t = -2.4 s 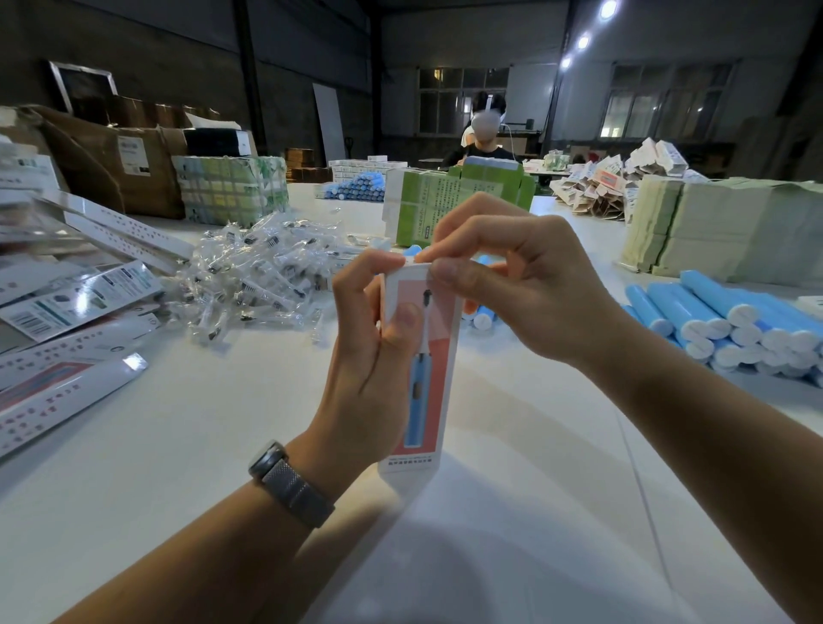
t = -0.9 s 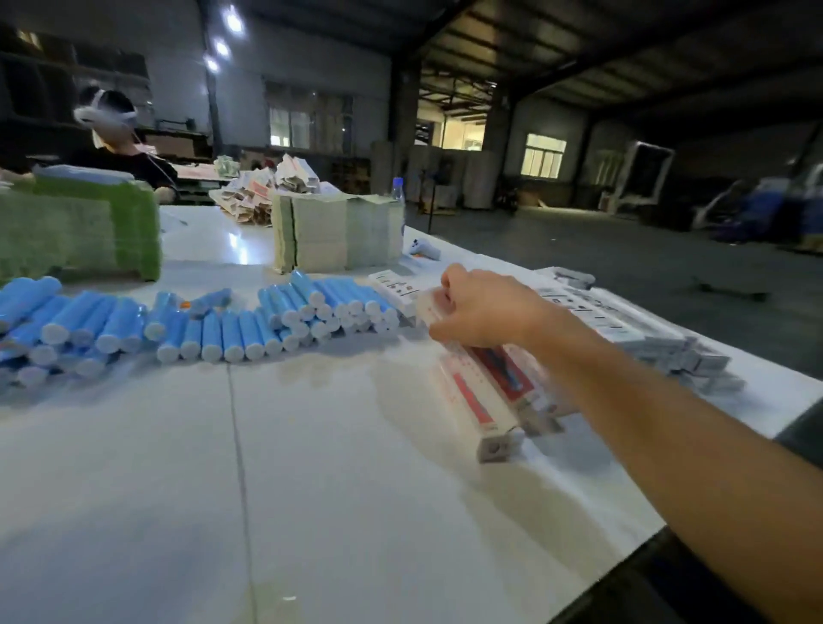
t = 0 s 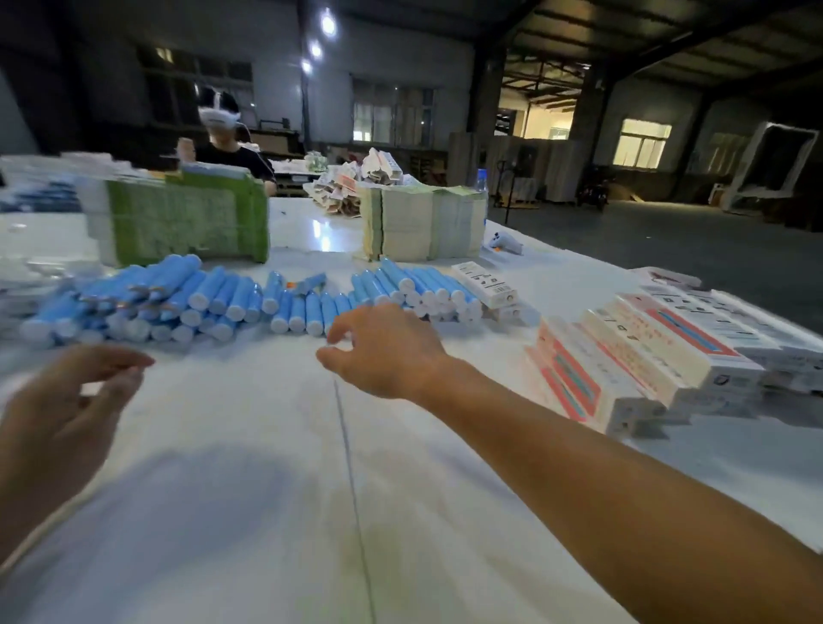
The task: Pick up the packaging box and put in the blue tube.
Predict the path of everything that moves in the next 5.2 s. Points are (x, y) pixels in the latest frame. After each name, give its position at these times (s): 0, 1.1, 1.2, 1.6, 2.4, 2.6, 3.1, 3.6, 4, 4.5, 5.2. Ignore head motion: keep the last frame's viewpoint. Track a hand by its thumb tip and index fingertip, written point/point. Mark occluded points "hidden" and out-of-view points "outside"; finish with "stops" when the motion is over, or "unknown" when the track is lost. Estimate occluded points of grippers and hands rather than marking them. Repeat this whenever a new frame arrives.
white and red toothbrush box: hidden outside outside (101, 388) (28, 373) (30, 368) (46, 366) (82, 372) (85, 369) (93, 374) (106, 373)
blue tube toothbrush handle: hidden hidden hidden hidden hidden hidden (210, 306) (213, 198) (164, 184) (125, 243) hidden

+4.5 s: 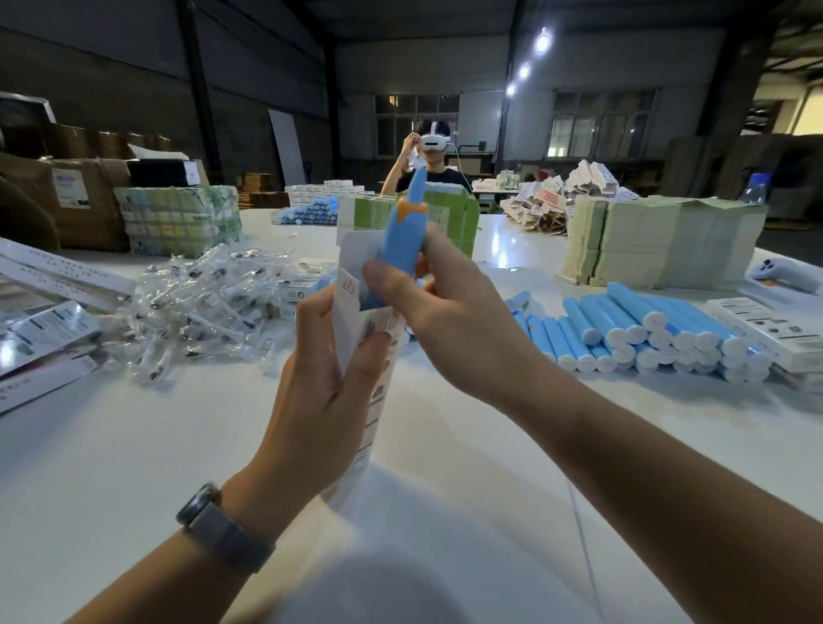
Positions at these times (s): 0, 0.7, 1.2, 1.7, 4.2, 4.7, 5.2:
white and red toothbrush box: (365, 380) (371, 380) (262, 347) (173, 311) (360, 391) stops
left hand: (381, 329)/(368, 303) (377, 334)/(364, 310) (266, 284)/(231, 277) (196, 293)/(132, 278) unknown
right hand: (359, 260)/(368, 251) (392, 265)/(388, 232) (322, 412)/(308, 367) (246, 366)/(238, 333) (355, 307)/(346, 302) (356, 310)/(374, 306) (358, 304)/(366, 269)

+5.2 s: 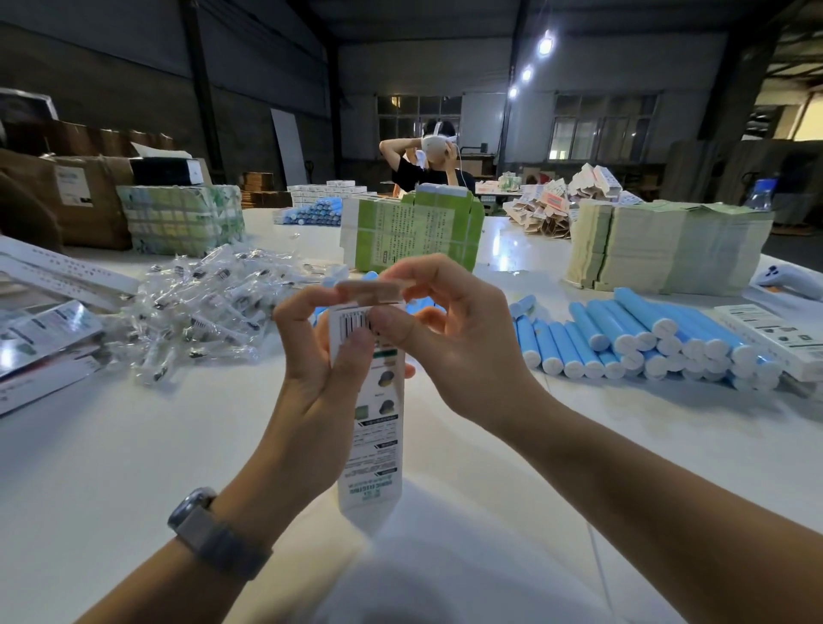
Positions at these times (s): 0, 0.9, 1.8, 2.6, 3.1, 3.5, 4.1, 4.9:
left hand: (365, 327)/(346, 299) (347, 311)/(365, 285) (358, 328)/(388, 310) (356, 328)/(354, 289) (345, 328)/(347, 306) (340, 319)/(337, 295) unknown
right hand: (370, 310)/(379, 274) (366, 315)/(357, 297) (363, 291)/(374, 296) (372, 304)/(368, 308) (370, 317)/(354, 285) (350, 342)/(355, 289) unknown

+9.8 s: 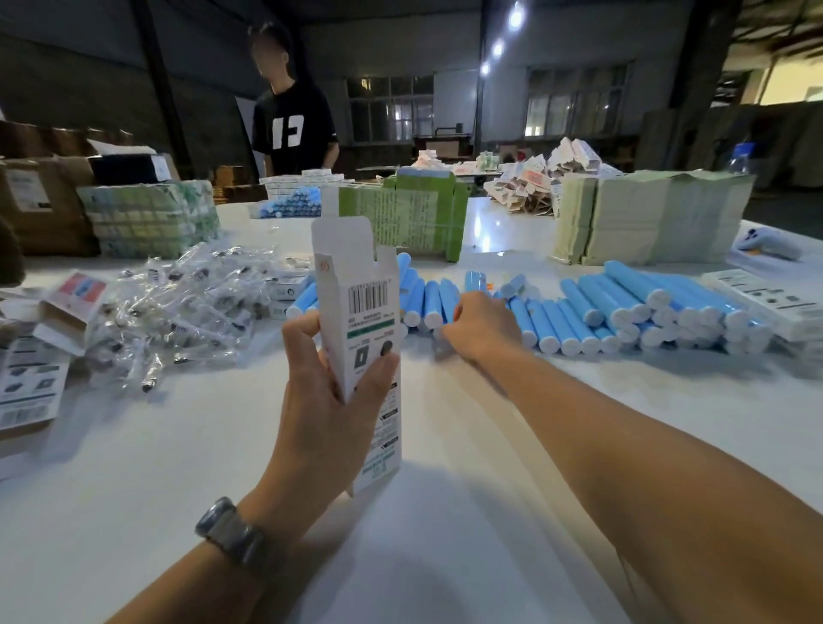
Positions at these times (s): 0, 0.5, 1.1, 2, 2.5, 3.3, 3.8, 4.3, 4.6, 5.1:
white and red toothbrush box: (368, 371) (367, 372) (383, 370) (353, 357) (146, 306) (171, 309) (334, 349) (339, 360) (335, 361) (334, 367)
blue tube toothbrush handle: (471, 309) (479, 200) (418, 166) hidden hidden hidden hidden hidden hidden hidden
brush head in clear wrapper: hidden hidden hidden hidden hidden (266, 313) (400, 199) (343, 231) (341, 266) hidden
left hand: (396, 355)/(345, 334) (388, 355)/(349, 336) (408, 366)/(373, 341) (382, 356)/(347, 326) (194, 313)/(123, 280) (220, 317)/(158, 287) (357, 355)/(327, 321) (363, 360)/(335, 328) (361, 359)/(335, 321) (362, 353)/(330, 320)
right hand: (446, 325)/(455, 322) (439, 228)/(436, 228) (377, 170)/(386, 207) (352, 265)/(356, 273) (250, 324)/(244, 317) (254, 319)/(253, 340) (342, 209)/(342, 211) (318, 270)/(304, 189) (306, 261)/(311, 238) (318, 277)/(328, 283)

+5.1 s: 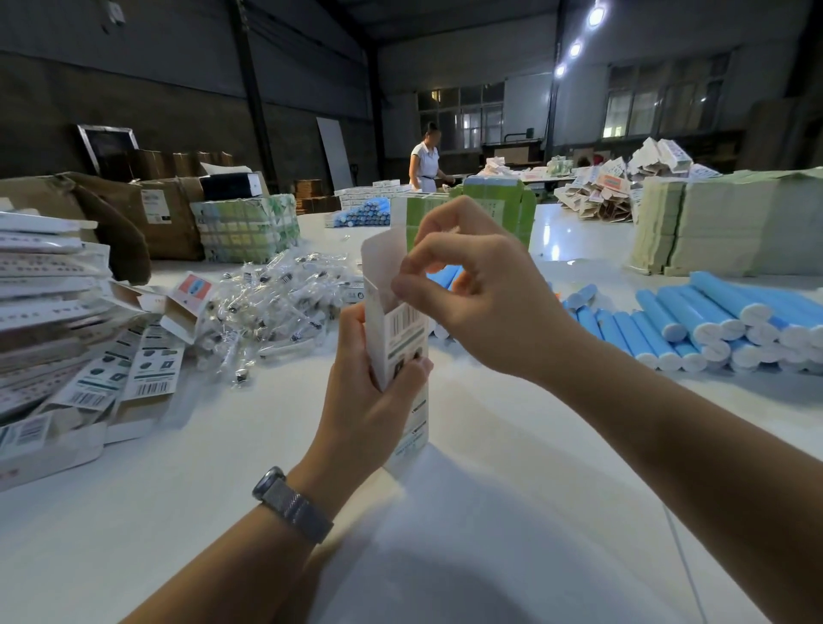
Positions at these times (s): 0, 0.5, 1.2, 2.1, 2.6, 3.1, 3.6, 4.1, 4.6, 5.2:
white and red toothbrush box: (401, 363) (400, 371) (394, 379) (394, 386) (402, 387) stops
left hand: (426, 353)/(398, 321) (369, 313)/(382, 291) (356, 317)/(372, 296) (360, 315)/(373, 290) (376, 313)/(377, 278) (378, 316)/(385, 288) (379, 311)/(379, 261) (378, 319)/(381, 270) (379, 322)/(379, 274) (381, 319)/(384, 270)
right hand: (390, 281)/(399, 287) (390, 278)/(399, 278) (397, 284)/(396, 264) (404, 289)/(397, 267) (398, 288)/(382, 272) (405, 296)/(391, 295) (398, 289)/(388, 285) (403, 278)/(395, 286) (397, 277)/(397, 285) (392, 278)/(399, 286)

